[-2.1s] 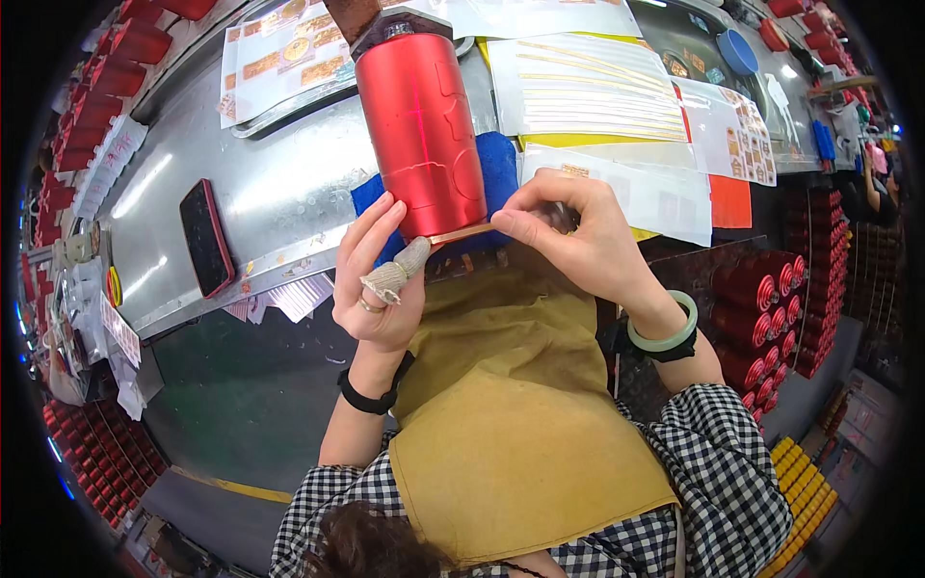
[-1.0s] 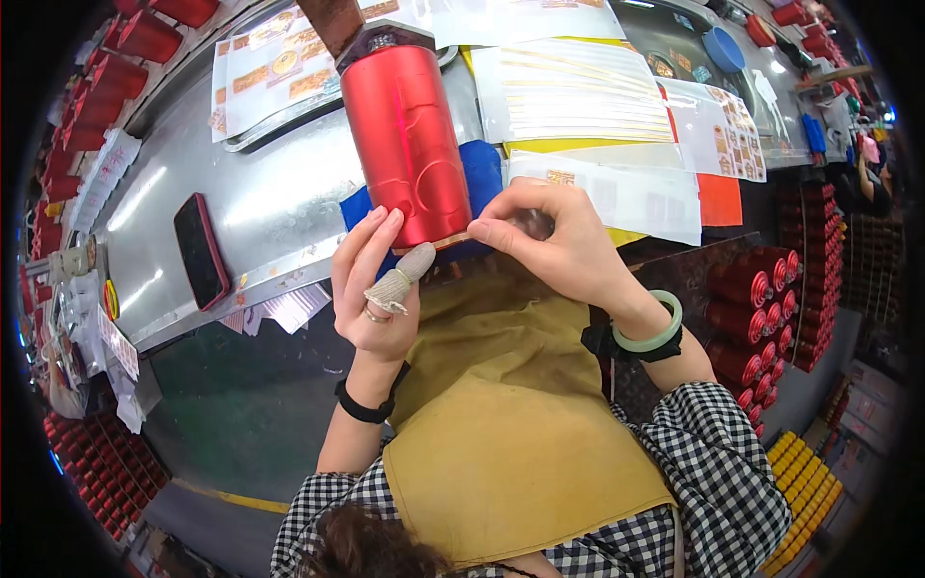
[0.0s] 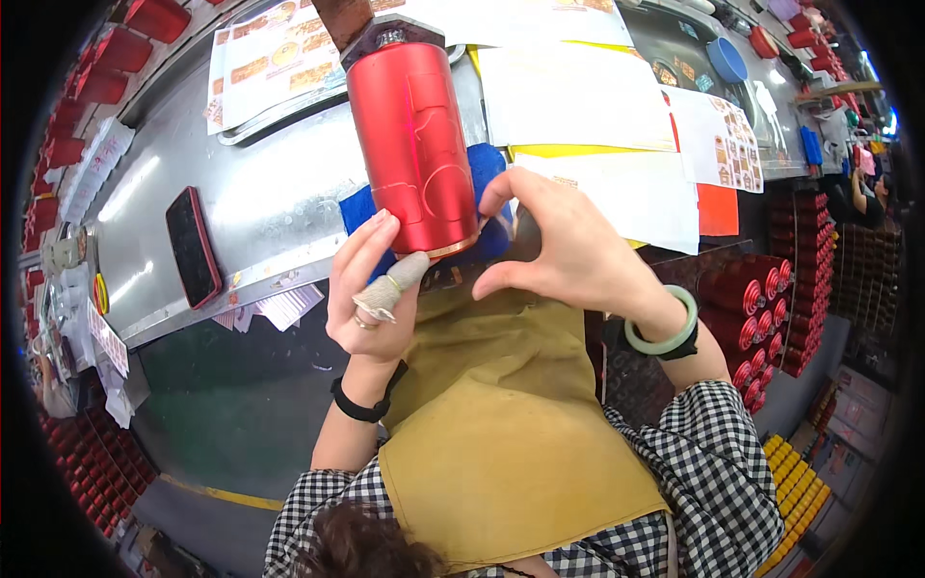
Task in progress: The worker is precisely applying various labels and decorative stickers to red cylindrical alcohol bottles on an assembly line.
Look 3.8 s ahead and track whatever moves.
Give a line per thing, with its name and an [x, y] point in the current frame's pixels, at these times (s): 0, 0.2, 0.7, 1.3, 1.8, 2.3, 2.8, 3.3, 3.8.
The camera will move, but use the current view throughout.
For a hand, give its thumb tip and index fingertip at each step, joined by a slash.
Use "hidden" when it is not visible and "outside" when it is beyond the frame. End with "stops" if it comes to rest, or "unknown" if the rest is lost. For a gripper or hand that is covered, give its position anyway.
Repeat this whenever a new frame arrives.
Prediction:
black flat scraper: [546, 178] [545, 192] [544, 235] [556, 224] [548, 221] [542, 223] [537, 224] [532, 225] [528, 226]
left hand: [423, 250]/[408, 235] [424, 252]/[379, 223] [416, 254]/[379, 230] [413, 250]/[386, 230] [414, 251]/[382, 229] [417, 251]/[390, 234] [409, 252]/[371, 228] [412, 250]/[376, 228] [412, 249]/[380, 229]
right hand: [482, 257]/[494, 208] [489, 236]/[493, 192] [509, 260]/[508, 245] [504, 236]/[524, 230] [495, 230]/[511, 228] unknown

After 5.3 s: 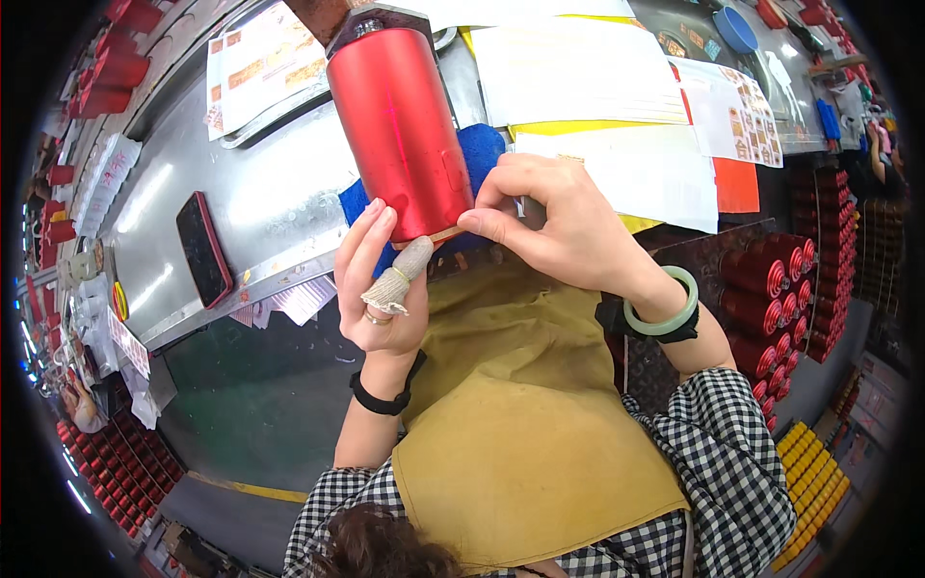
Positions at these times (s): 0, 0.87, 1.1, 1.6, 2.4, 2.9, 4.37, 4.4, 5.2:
thin gold trim strip: [444, 234] [451, 230] [432, 238] [455, 223] [433, 230] [425, 229] [432, 228] [428, 229] [416, 232]
black flat scraper: [529, 211] [528, 211] [526, 215] [541, 191] [473, 229] [477, 225] [473, 226] [474, 227] [468, 232]
left hand: [421, 237]/[384, 214] [419, 239]/[411, 227] [436, 241]/[419, 221] [438, 238]/[392, 205] [428, 217]/[389, 157] [416, 221]/[368, 168] [410, 210]/[365, 162] [412, 212]/[364, 162] [413, 224]/[358, 168]
right hand: [470, 222]/[494, 220] [516, 202]/[510, 186] [518, 205]/[508, 189] [545, 202]/[535, 179] [499, 258]/[480, 248] [501, 244]/[484, 244] [509, 230]/[487, 231] stops

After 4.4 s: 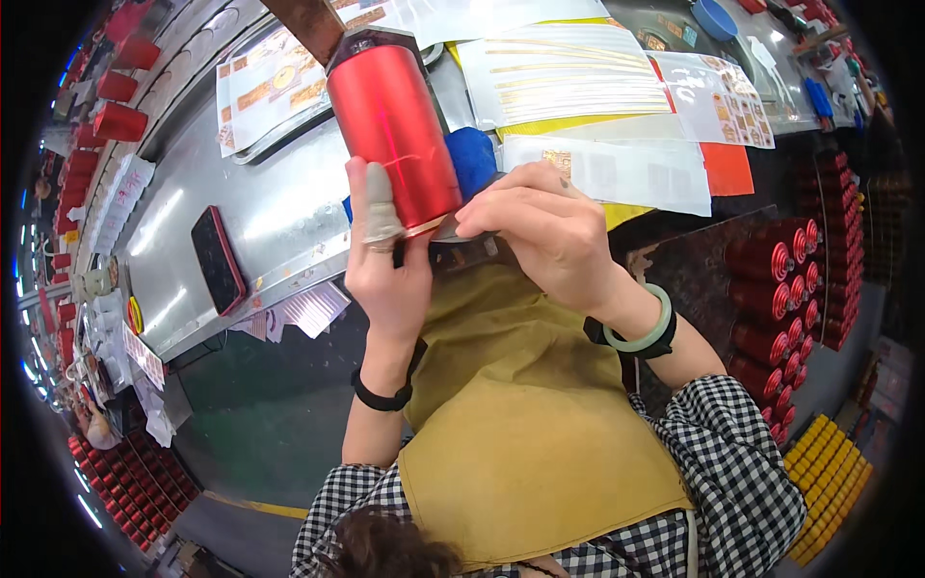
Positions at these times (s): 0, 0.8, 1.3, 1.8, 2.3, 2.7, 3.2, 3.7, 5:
red cylindrical bottle: [393, 136] [389, 141] [389, 140] [390, 138] [391, 142] [396, 137] [391, 148] [393, 157] [396, 149]
thin gold trim strip: [423, 227] [414, 232] [420, 228] [419, 225] [426, 226] [427, 226] [425, 240] [428, 251] [428, 240]
black flat scraper: [462, 220] [457, 225] [463, 223] [456, 229] [594, 153] [581, 131] [622, 42] hidden hidden
left hand: [409, 213]/[361, 167] [411, 226]/[357, 175] [397, 225]/[358, 182] [394, 227]/[359, 177] [418, 217]/[361, 160] [437, 218]/[330, 160] [436, 231]/[343, 166] [429, 238]/[356, 183] [447, 234]/[344, 158]
right hand: [497, 221]/[475, 221] [496, 217]/[478, 216] [500, 214]/[480, 213] [494, 224]/[476, 225] [569, 165]/[576, 143] [560, 144]/[566, 137] [599, 48]/[601, 49] outside outside

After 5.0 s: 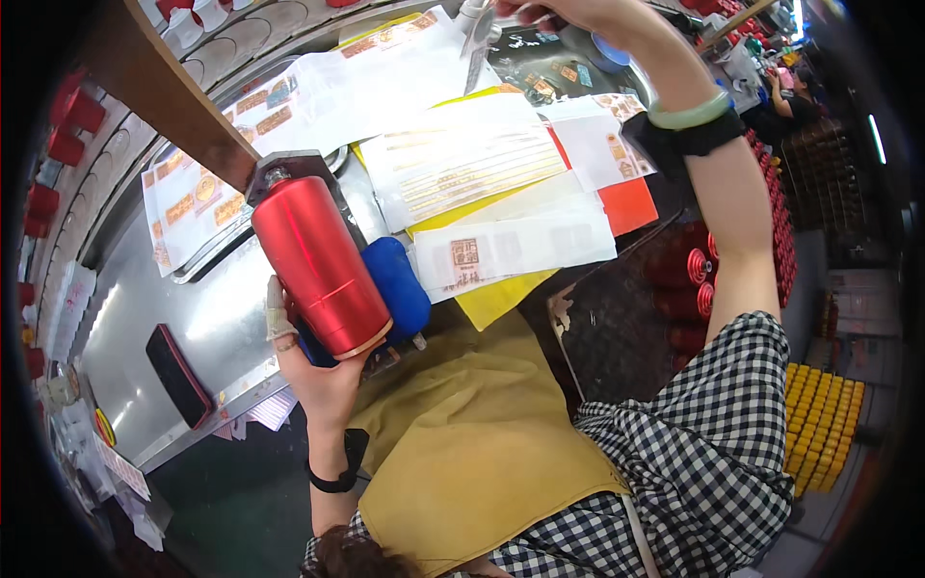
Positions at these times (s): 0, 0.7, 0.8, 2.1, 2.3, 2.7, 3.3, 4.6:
black flat scraper: hidden [549, 166] [519, 189] [454, 258] [446, 265] [454, 305] [438, 319] [548, 89]
gold medallion decal label: [477, 51] [442, 160] [404, 192] [338, 313] [343, 299] [354, 298] [346, 305] [508, 68]
left hand: [380, 333]/[277, 280] [368, 328]/[281, 280] [366, 329]/[281, 283] [296, 339]/[275, 289] [303, 320]/[280, 276] [306, 315]/[287, 272] [306, 317]/[292, 276] [270, 310]/[251, 281]
right hand: outside/[502, 14] [450, 127]/[464, 136] [416, 163]/[428, 170] [389, 300]/[404, 294] [390, 278]/[399, 270] [386, 271]/[399, 278] [374, 283]/[385, 285] [522, 56]/[514, 60]

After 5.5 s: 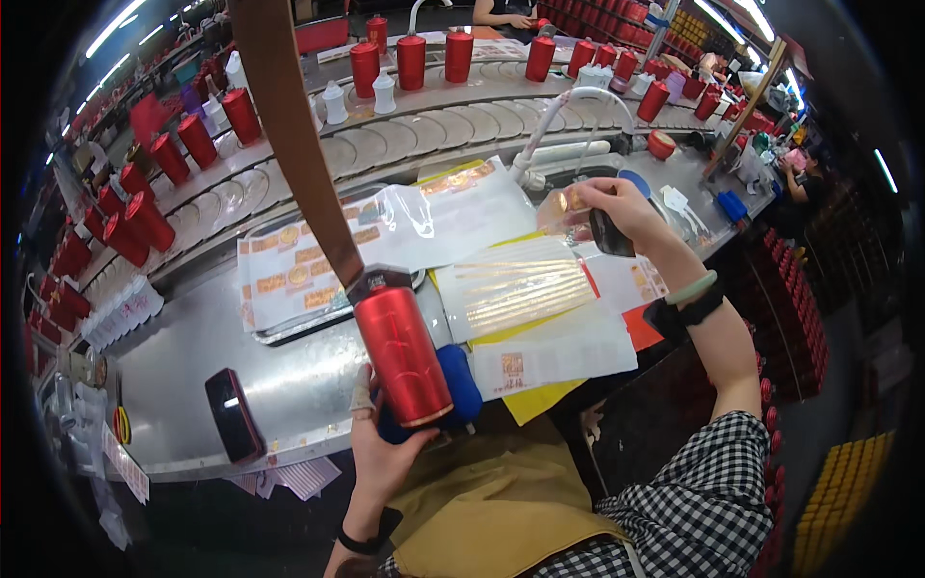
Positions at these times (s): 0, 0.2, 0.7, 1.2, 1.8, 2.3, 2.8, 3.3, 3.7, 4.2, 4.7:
black flat scraper: [611, 234] [601, 286] [573, 344] [495, 377] [498, 406] [494, 403] stops
gold medallion decal label: [559, 207] [536, 258] [504, 319] [415, 356] [415, 382] stops
left hand: [438, 428]/[367, 366] [434, 414]/[373, 362] [429, 413]/[377, 365] [329, 382]/[351, 324] [374, 390]/[368, 363] [375, 388]/[366, 357] [383, 392]/[370, 359] stops
right hand: [575, 188]/[565, 197] [561, 233]/[544, 240] [532, 296]/[510, 302] [440, 329]/[419, 338] [449, 370]/[439, 365] [446, 372]/[449, 373] stops

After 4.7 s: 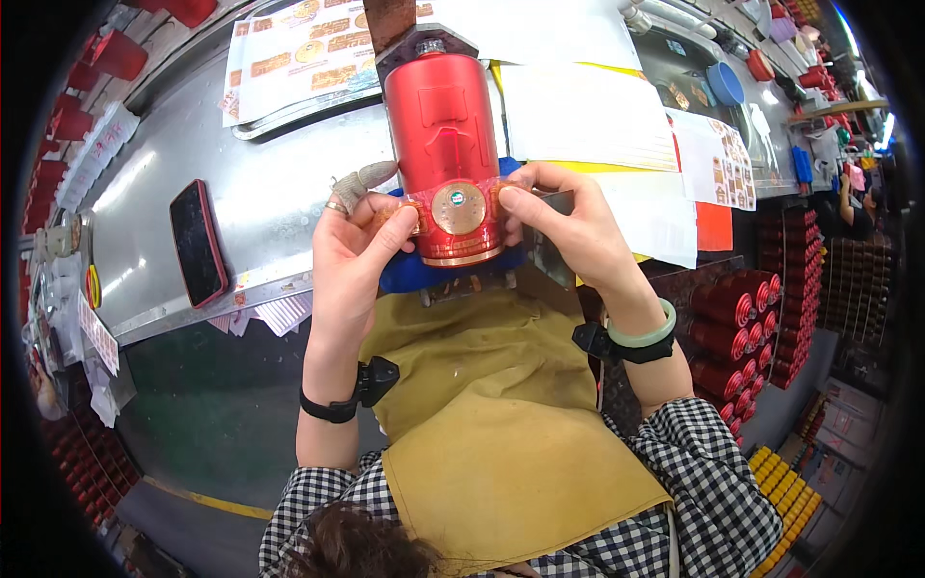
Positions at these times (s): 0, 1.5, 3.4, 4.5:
thin gold trim strip: [462, 260] [462, 260] [462, 260] [443, 264]
gold medallion decal label: [458, 208] [457, 207] [461, 208] [435, 212]
right hand: [503, 193]/[499, 200] [502, 193]/[498, 201] [503, 194]/[504, 200] [469, 258]/[489, 148]

